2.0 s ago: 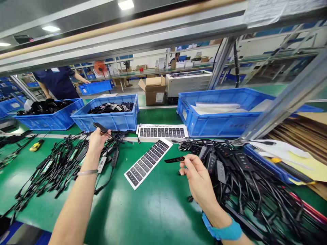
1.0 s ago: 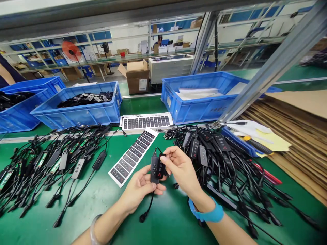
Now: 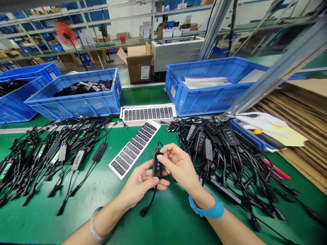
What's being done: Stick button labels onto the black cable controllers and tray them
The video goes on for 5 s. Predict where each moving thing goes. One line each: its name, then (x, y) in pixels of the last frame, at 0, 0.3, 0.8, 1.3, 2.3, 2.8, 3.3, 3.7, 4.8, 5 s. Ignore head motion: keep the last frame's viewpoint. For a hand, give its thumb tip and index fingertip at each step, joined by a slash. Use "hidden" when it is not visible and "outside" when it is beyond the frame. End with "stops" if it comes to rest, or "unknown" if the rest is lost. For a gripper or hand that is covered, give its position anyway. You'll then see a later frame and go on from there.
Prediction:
black button label: (158, 167) (157, 167) (157, 160) (155, 164) hidden hidden hidden hidden hidden hidden
black cable controller: (157, 167) (156, 167) (157, 162) (154, 167) (166, 194) (166, 195) (166, 197) (166, 198) (167, 205) (167, 206)
black cable controller: hidden hidden hidden hidden hidden (182, 140) (176, 171) (172, 195) (172, 201) (171, 202)
black cable controller: hidden hidden hidden hidden hidden hidden hidden (216, 143) (176, 197) (175, 197)
left hand: (164, 178)/(164, 160) (164, 178)/(163, 159) (166, 179)/(165, 165) (159, 168)/(162, 169) (148, 161)/(154, 150) unknown
right hand: (158, 155)/(161, 154) (156, 156)/(160, 155) (150, 168)/(155, 146) (158, 151)/(149, 150) (166, 167)/(167, 164) (180, 151)/(184, 138) (197, 173)/(194, 170) (215, 156)/(213, 148) outside unknown

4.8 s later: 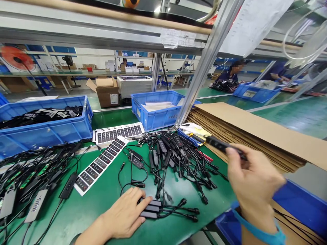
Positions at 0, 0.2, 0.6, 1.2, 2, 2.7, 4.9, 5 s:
black cable controller: (148, 215) (148, 216) (142, 224) (141, 225) (141, 226) (143, 226) hidden hidden
black cable controller: (151, 209) (150, 210) (144, 217) (143, 218) (143, 218) (143, 217) hidden hidden
black cable controller: (154, 203) (153, 204) (146, 210) (146, 211) (145, 212) (143, 211) hidden hidden
black cable controller: (225, 147) (236, 141) (147, 201) (148, 206) (147, 206) (144, 204) hidden hidden
pair of black cable controllers: hidden hidden hidden (144, 146) (148, 192) (142, 194) hidden hidden
left hand: (143, 219)/(153, 201) (142, 220)/(152, 202) (136, 228)/(146, 207) (136, 229)/(148, 202) (134, 228)/(145, 199) (132, 226)/(142, 192) (165, 171)/(172, 171) (149, 157)/(159, 157)
right hand: (232, 151)/(230, 147) (237, 153)/(234, 139) (149, 187)/(145, 192) (144, 159)/(141, 148) (153, 191)/(142, 189) (140, 232)/(141, 189) unknown

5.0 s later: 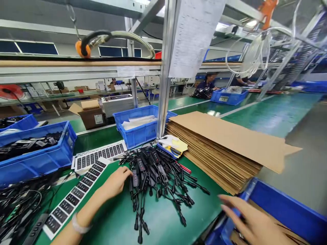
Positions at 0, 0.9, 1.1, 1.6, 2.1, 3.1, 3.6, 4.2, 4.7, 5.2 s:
black cable controller: (135, 179) (130, 210) (126, 212) (130, 210) (128, 210) (128, 210) (127, 211) (128, 212) (124, 212) (123, 210)
black cable controller: hidden (128, 179) (128, 179) (132, 199) (127, 202) (127, 205) (128, 205) (131, 205) (129, 204) (131, 201)
black cable controller: hidden hidden hidden (132, 181) (132, 181) (132, 181) (132, 183) (131, 184) (138, 185) (135, 179)
left hand: (125, 180)/(136, 179) (124, 213)/(125, 207) (120, 213)/(122, 209) (123, 210)/(126, 206) (122, 212)/(124, 207) (123, 215)/(123, 207) (123, 216)/(122, 208) (123, 215)/(122, 208) (121, 195)/(123, 196) (136, 180)/(135, 179)

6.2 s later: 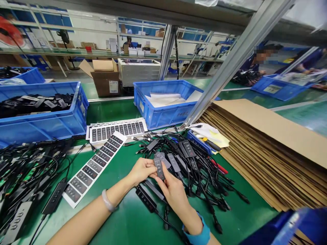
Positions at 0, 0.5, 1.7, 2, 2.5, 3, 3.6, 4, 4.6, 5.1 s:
left hand: (162, 171)/(161, 171) (161, 171)/(162, 172) (158, 173)/(164, 172) (159, 174)/(165, 171) (163, 171)/(166, 168) (160, 173)/(167, 167) (162, 170)/(167, 171) (165, 168)/(167, 171) (164, 170)/(165, 174) (165, 166)/(168, 169)

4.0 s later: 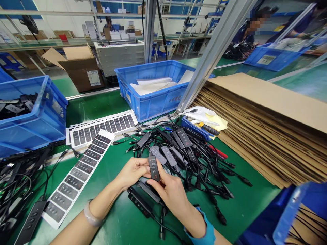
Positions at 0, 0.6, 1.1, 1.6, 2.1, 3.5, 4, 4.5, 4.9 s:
black cable controller: (154, 168) (154, 168) (154, 168) (153, 169) (153, 170) (152, 182) (103, 167) (136, 186) (137, 184)
left hand: (157, 168)/(161, 169) (157, 170)/(159, 173) (157, 165)/(161, 166) (158, 167)/(160, 171) (152, 169)/(161, 167) (137, 190)/(142, 168) (106, 162)/(109, 141) (140, 190)/(138, 171) (143, 195)/(140, 170)
right hand: (151, 177)/(153, 158) (151, 177)/(153, 159) (152, 177)/(154, 158) (152, 176)/(154, 158) (149, 180)/(154, 159) (154, 211)/(146, 181) (186, 183)/(171, 177) (157, 123)/(158, 117) (158, 126)/(159, 122)

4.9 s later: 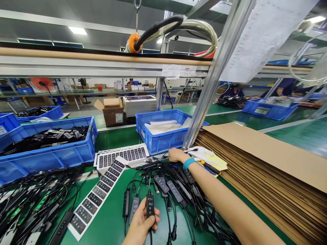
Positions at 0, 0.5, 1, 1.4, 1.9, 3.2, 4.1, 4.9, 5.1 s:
black cable controller: (150, 206) (151, 207) (151, 209) (152, 209) (158, 225) (158, 227) (159, 227) (159, 226) (158, 232)
blue tweezers: hidden (166, 156) (165, 155) (172, 141) outside (178, 233) (181, 230) (181, 235) (179, 238)
left hand: (154, 214)/(151, 196) (157, 216)/(152, 197) (157, 222)/(152, 195) (158, 223)/(153, 197) outside/(164, 218) (165, 217)/(163, 216) (171, 234)/(165, 221) (171, 227)/(165, 219) (161, 212)/(167, 225)
right hand: (168, 160)/(168, 156) (170, 162)/(170, 158) (166, 156)/(167, 152) (183, 137)/(178, 136) (179, 220)/(180, 221) (187, 244)/(177, 226) (192, 237)/(181, 227) (188, 243)/(175, 228) outside/(175, 229)

